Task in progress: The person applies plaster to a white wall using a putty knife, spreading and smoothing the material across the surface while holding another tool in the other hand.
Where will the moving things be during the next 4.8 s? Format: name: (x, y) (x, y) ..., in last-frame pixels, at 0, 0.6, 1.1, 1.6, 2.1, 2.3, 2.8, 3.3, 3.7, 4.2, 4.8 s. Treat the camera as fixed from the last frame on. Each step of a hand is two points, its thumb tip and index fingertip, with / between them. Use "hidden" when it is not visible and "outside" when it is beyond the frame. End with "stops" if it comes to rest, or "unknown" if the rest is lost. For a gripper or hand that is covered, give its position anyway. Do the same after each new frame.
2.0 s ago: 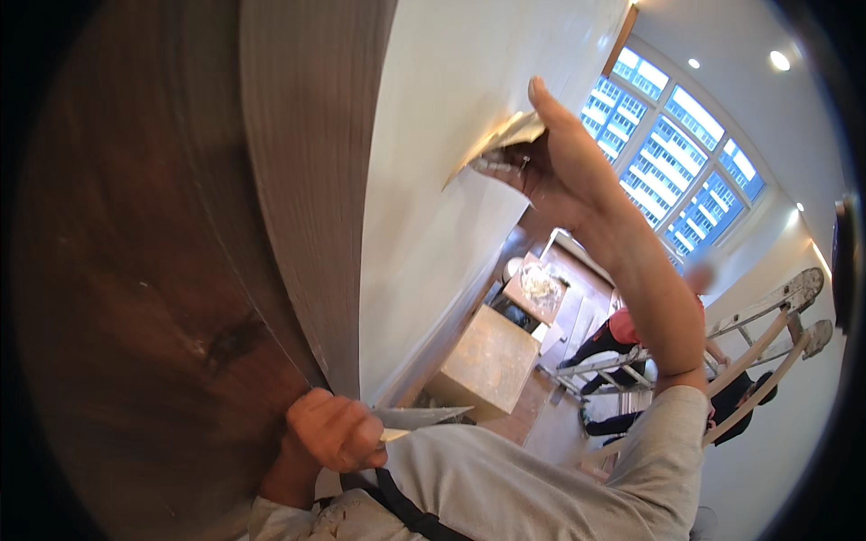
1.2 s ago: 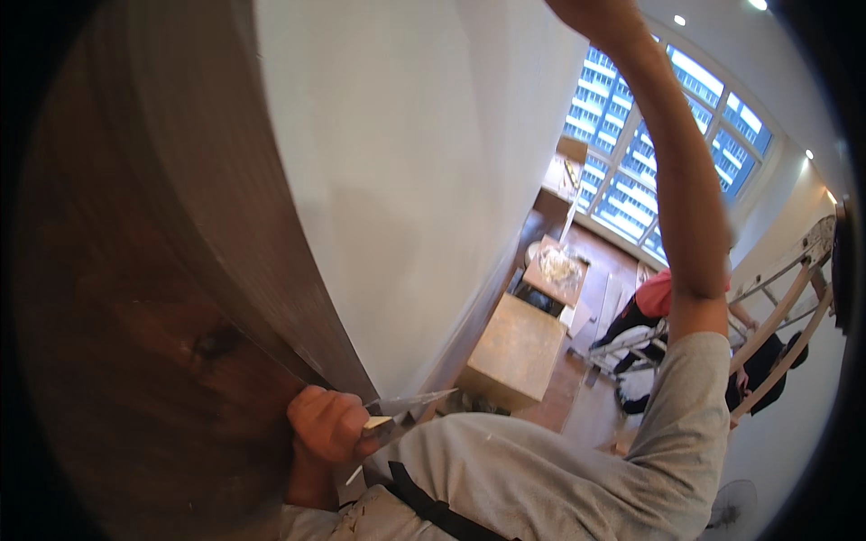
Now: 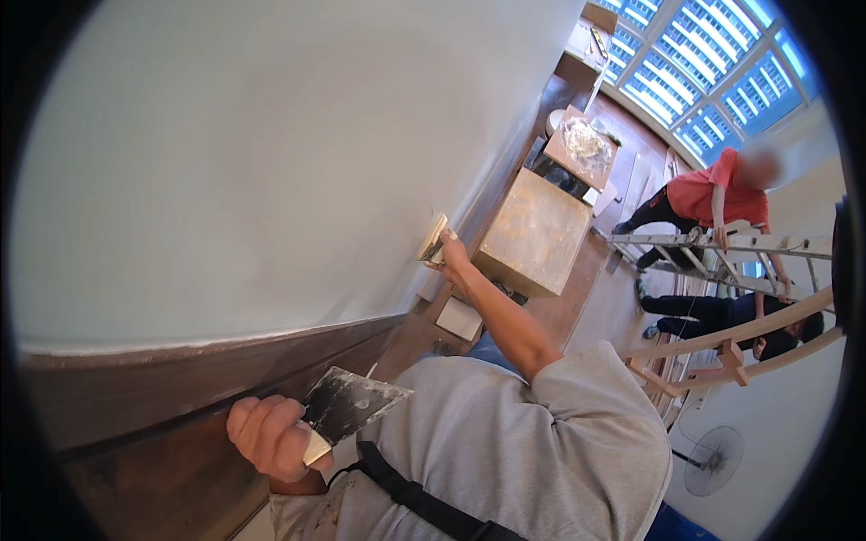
metal putty scraper with cream grip: (346, 408) (343, 439) (350, 448) (435, 280) (486, 214) (519, 238) (535, 188) (569, 127) (320, 394) (254, 469) (274, 470)
metal putty scraper with cream grip: (433, 239) (381, 98) hidden (595, 152) (545, 220) (594, 185) (567, 171) (530, 226) (449, 271) (408, 284) (416, 275)
left hand: (338, 465)/(297, 426) (330, 478)/(304, 432) (326, 481)/(302, 441) (380, 311)/(393, 289) (451, 219)/(464, 203) (488, 223)/(505, 211) (515, 164)/(510, 165) (556, 140)/(551, 133) (315, 450)/(251, 405) (263, 531)/(212, 494) (251, 516)/(226, 491)
right hand: (442, 231)/(434, 233) (406, 2)/(360, 52) unknown

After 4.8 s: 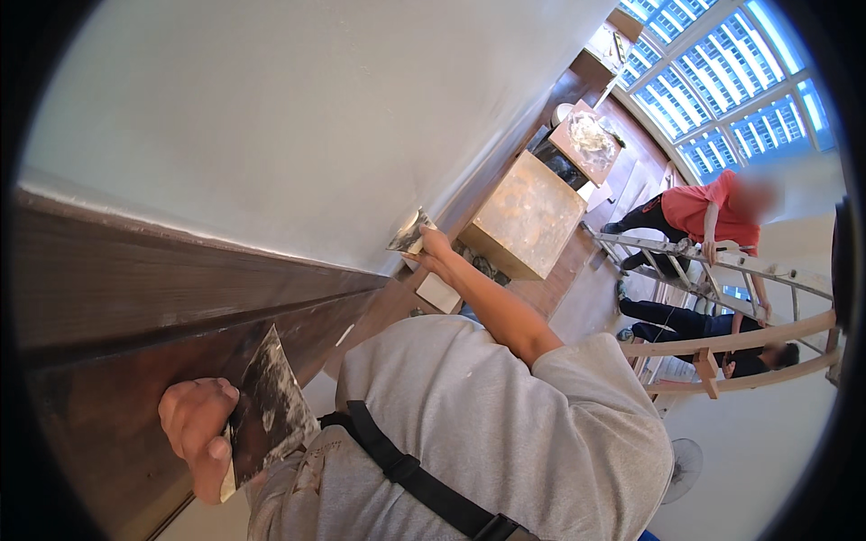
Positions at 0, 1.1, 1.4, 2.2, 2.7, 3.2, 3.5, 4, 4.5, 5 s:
metal putty scraper with cream grip: (268, 410) (326, 376) (329, 374) (300, 377) (299, 340) (297, 333) (302, 336) (302, 343) (283, 325) (280, 310)
metal putty scraper with cream grip: (411, 234) hidden outside (403, 34) (390, 230) (415, 222) (395, 224) (456, 196) hidden hidden
left hand: (235, 468)/(208, 434) (315, 394)/(292, 384) (321, 413)/(294, 379) (300, 427)/(268, 390) (302, 396)/(258, 368) (304, 395)/(256, 367) (299, 388)/(261, 361) (288, 374)/(265, 359) (261, 346)/(261, 347) (265, 325)/(264, 325)

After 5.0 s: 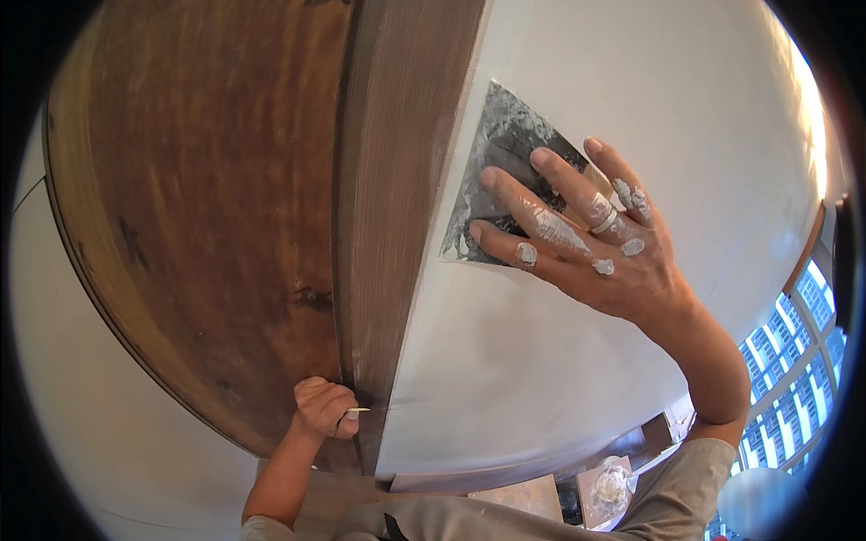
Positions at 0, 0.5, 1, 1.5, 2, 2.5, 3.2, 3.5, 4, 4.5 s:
metal putty scraper with cream grip: (365, 408) (367, 408) (373, 408) (373, 408) (370, 406) (378, 406) (380, 425) (378, 417) (458, 415) (459, 434)
metal putty scraper with cream grip: (514, 183) (538, 117) (564, 78) (612, 71) (587, 31) outside (484, 337) (470, 385) (496, 469) (536, 468)
left hand: (351, 404)/(349, 404) (355, 404)/(350, 401) (361, 412)/(352, 400) (363, 411)/(354, 402) (359, 408)/(350, 400) (370, 416)/(358, 399) (368, 423)/(358, 415) (356, 407)/(348, 405) (429, 416)/(443, 414) (427, 414)/(441, 412)
right hand: (530, 235)/(511, 228) (549, 179)/(516, 169) (578, 135)/(542, 121) (646, 101)/(595, 93) (643, 55)/(583, 39) outside (495, 368)/(466, 333) (471, 417)/(452, 387) (480, 497)/(492, 472) (537, 494)/(522, 486)

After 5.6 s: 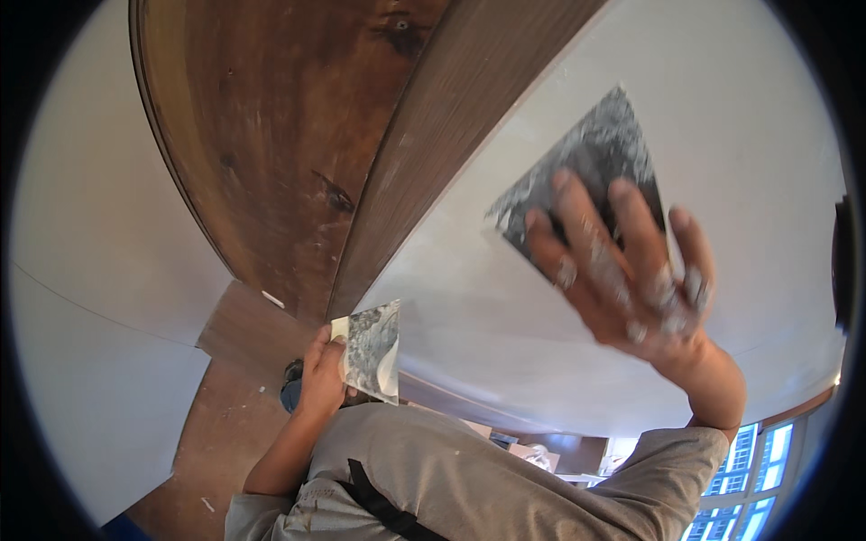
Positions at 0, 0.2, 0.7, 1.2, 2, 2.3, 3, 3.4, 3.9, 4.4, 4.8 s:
metal putty scraper with cream grip: (589, 189) (596, 130) (590, 128) (531, 142) (471, 205) (473, 209) (455, 248) (447, 256) (434, 272) (421, 282) (459, 346)
left hand: (340, 337)/(352, 330) (341, 345)/(353, 334) (340, 346)/(352, 333) (339, 345)/(353, 337) (339, 346)/(353, 335) (338, 348)/(351, 337) (334, 348)/(346, 336) (335, 351)/(346, 339) (332, 352)/(339, 338) stops
right hand: (566, 236)/(550, 225) (582, 176)/(557, 156) (601, 177)/(570, 147) (538, 187)/(514, 152) (484, 257)/(462, 218) (493, 253)/(467, 226) (460, 288)/(446, 261) (461, 288)/(444, 266) (450, 298)/(445, 281) (438, 303)/(429, 289) (465, 357)/(449, 338)

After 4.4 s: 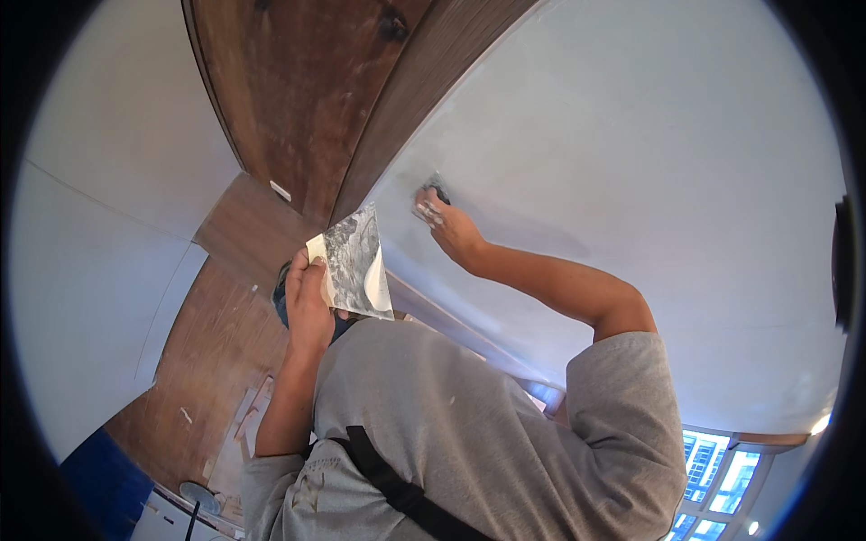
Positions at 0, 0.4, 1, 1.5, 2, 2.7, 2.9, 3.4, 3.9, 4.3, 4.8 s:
metal putty scraper with cream grip: (352, 262) (348, 255) (317, 252) hidden hidden hidden outside hidden hidden outside outside
metal putty scraper with cream grip: (432, 195) (463, 274) (384, 315) (379, 321) (359, 246) (384, 213) (389, 208) (466, 192) (387, 224) (404, 187) (639, 92)
left hand: (318, 259)/(330, 245) (325, 260)/(327, 251) (285, 233)/(298, 222) unknown
right hand: (447, 222)/(439, 205) (468, 287)/(453, 262) (413, 348)/(369, 341) (408, 315)/(379, 289) (361, 257)/(355, 251) (395, 221)/(391, 220) (400, 214)/(394, 211) (499, 237)/(455, 199) (397, 229)/(394, 230) (423, 200)/(416, 200) (671, 189)/(608, 82)

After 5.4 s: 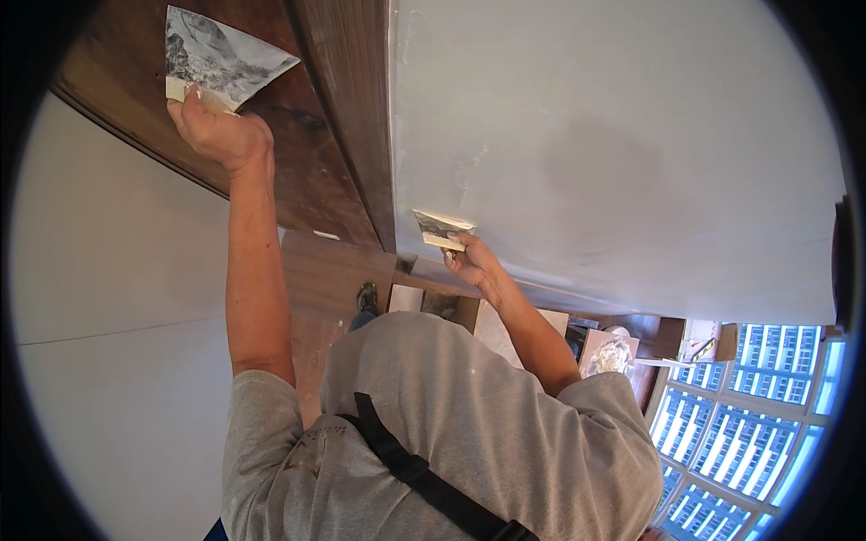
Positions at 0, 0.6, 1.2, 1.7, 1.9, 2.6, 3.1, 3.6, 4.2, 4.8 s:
metal putty scraper with cream grip: (442, 230) (467, 117) (698, 28) (449, 245) (451, 228) (758, 90) (464, 257) (472, 174) (463, 241) (663, 145)
right hand: (449, 235)/(447, 234) (514, 131)/(458, 121) (740, 103)/outside (457, 247)/(453, 243) (460, 233)/(457, 230) (781, 174)/(712, 73) (470, 262)/(465, 256) (500, 186)/(462, 169) (467, 245)/(466, 243) (684, 201)/(640, 146)

